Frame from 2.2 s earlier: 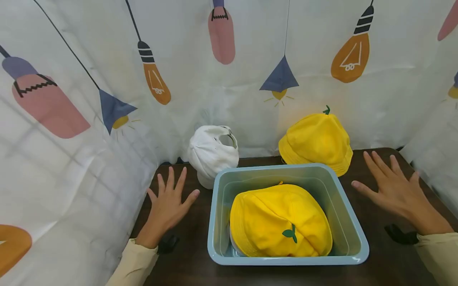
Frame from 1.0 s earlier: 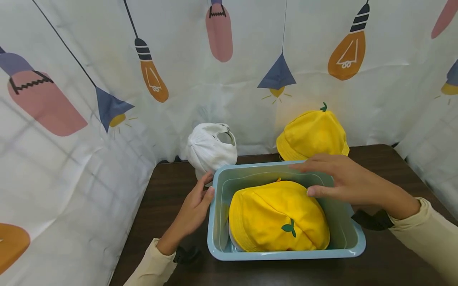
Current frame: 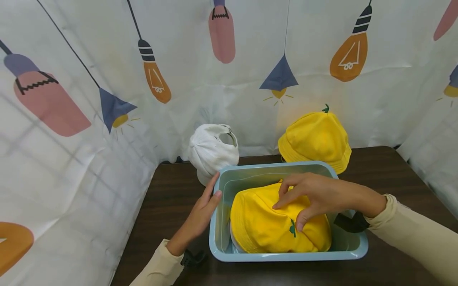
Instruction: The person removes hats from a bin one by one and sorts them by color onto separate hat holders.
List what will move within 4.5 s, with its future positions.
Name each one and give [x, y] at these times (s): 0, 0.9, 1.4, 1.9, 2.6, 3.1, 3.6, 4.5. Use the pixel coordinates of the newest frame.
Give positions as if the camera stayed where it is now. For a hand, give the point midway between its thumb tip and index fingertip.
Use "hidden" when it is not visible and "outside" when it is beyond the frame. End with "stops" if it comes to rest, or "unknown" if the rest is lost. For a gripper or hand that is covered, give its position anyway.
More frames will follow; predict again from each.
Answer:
yellow hat with green sprout: [281, 219] [280, 219] [282, 217] [283, 212] [290, 197] [297, 179] [310, 156] [331, 114]
right hand: [280, 223] [281, 215] [282, 206] [285, 192] [297, 166] [309, 144] [326, 119] [354, 70]

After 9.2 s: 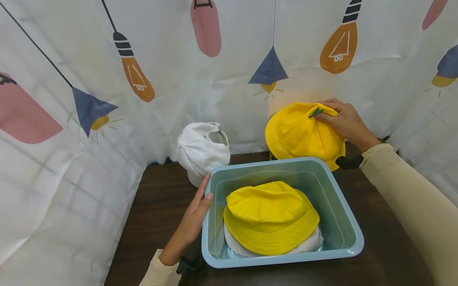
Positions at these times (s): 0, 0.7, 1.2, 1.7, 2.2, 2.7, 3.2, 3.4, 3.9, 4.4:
right hand: [309, 111] [310, 110] [310, 110] [319, 102] [333, 105] [335, 116] [336, 120] [335, 121] [333, 120] [331, 123]

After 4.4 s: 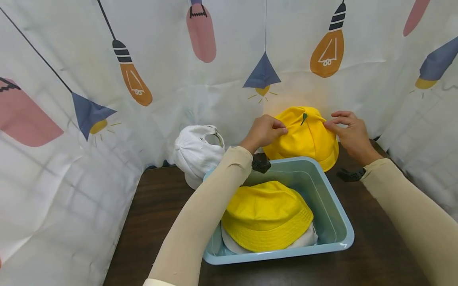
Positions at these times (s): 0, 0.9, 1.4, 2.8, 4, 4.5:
left hand: [282, 131] [283, 131] [283, 129] [283, 133] [222, 148] [189, 177]
right hand: [322, 124] [324, 123] [325, 134] [324, 139] [279, 153] [248, 176]

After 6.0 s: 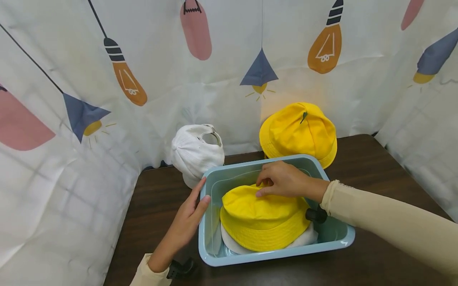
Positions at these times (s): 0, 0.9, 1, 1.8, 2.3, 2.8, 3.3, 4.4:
plain yellow bucket hat: [265, 215] [265, 214] [265, 213] [264, 201] [269, 182] [282, 153] [302, 125] [331, 89]
right hand: [250, 194] [248, 189] [248, 188] [253, 170] [266, 144] [288, 108] [325, 75] [372, 39]

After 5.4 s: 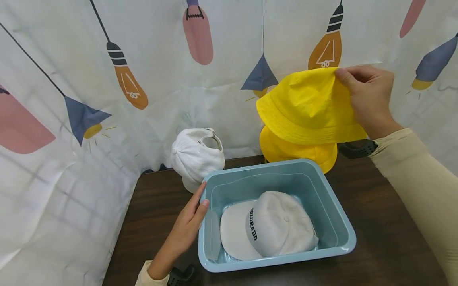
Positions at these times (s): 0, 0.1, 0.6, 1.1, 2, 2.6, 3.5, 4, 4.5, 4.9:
plain yellow bucket hat: [313, 107] [312, 110] [308, 119] [305, 124] [300, 130] [298, 132] [302, 131] stops
right hand: [334, 69] [332, 71] [323, 82] [316, 92] [305, 109] [305, 115] [322, 107] [339, 100] [336, 113] [329, 118]

